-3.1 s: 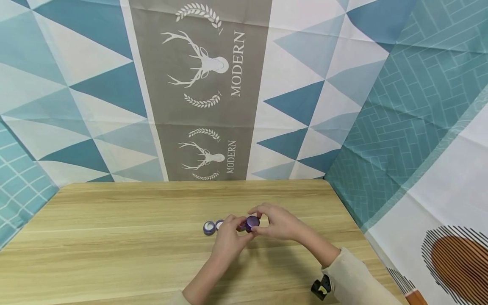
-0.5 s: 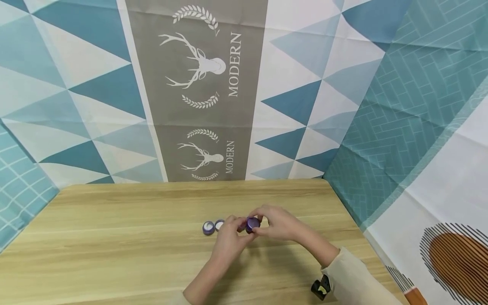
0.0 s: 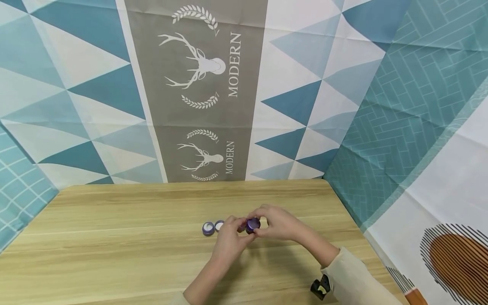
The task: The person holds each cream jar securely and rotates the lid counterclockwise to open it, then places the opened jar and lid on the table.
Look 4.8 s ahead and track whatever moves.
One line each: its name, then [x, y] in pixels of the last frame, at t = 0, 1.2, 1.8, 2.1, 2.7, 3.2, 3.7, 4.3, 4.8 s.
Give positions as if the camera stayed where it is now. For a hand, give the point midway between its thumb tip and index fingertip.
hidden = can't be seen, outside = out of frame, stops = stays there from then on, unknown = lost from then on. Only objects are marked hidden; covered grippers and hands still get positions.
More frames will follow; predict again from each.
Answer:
small purple cream jar: [251, 230] [251, 231] [252, 230] [251, 231] [252, 232] [253, 233] [251, 231] [248, 236] [248, 241]
purple screw lid: [253, 224] [254, 225] [254, 224] [255, 224] [255, 225] [256, 226] [258, 227] [262, 230] [261, 236]
left hand: [250, 231] [249, 232] [250, 232] [250, 231] [251, 232] [253, 236] [250, 235] [245, 243] [244, 249]
right hand: [246, 228] [246, 227] [246, 226] [247, 227] [247, 227] [247, 230] [252, 231] [257, 235] [258, 239]

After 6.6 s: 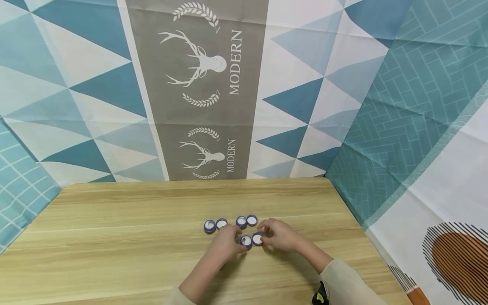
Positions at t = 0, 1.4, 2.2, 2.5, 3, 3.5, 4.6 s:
small purple cream jar: hidden [218, 264] [217, 264] [217, 264] [217, 263] [216, 255] [215, 243]
purple screw lid: hidden [218, 259] [217, 260] [218, 260] [218, 259] [218, 250] [218, 237]
left hand: [239, 245] [207, 251] [211, 270] [211, 270] [212, 269] [212, 260] [213, 247]
right hand: [255, 237] [230, 245] [215, 260] [214, 262] [211, 263] [210, 255] [210, 243]

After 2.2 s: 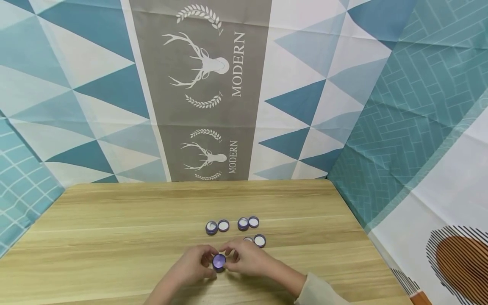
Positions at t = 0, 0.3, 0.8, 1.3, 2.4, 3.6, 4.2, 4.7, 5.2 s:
small purple cream jar: [219, 265] [219, 265] [218, 264] [218, 256] [216, 244] [220, 242] stops
purple screw lid: [219, 261] [220, 261] [220, 260] [220, 251] [219, 239] [223, 237] stops
left hand: [212, 271] [212, 271] [214, 270] [214, 261] [215, 248] [218, 246] stops
right hand: [216, 261] [215, 263] [213, 264] [212, 257] [212, 244] [214, 242] [219, 241] stops

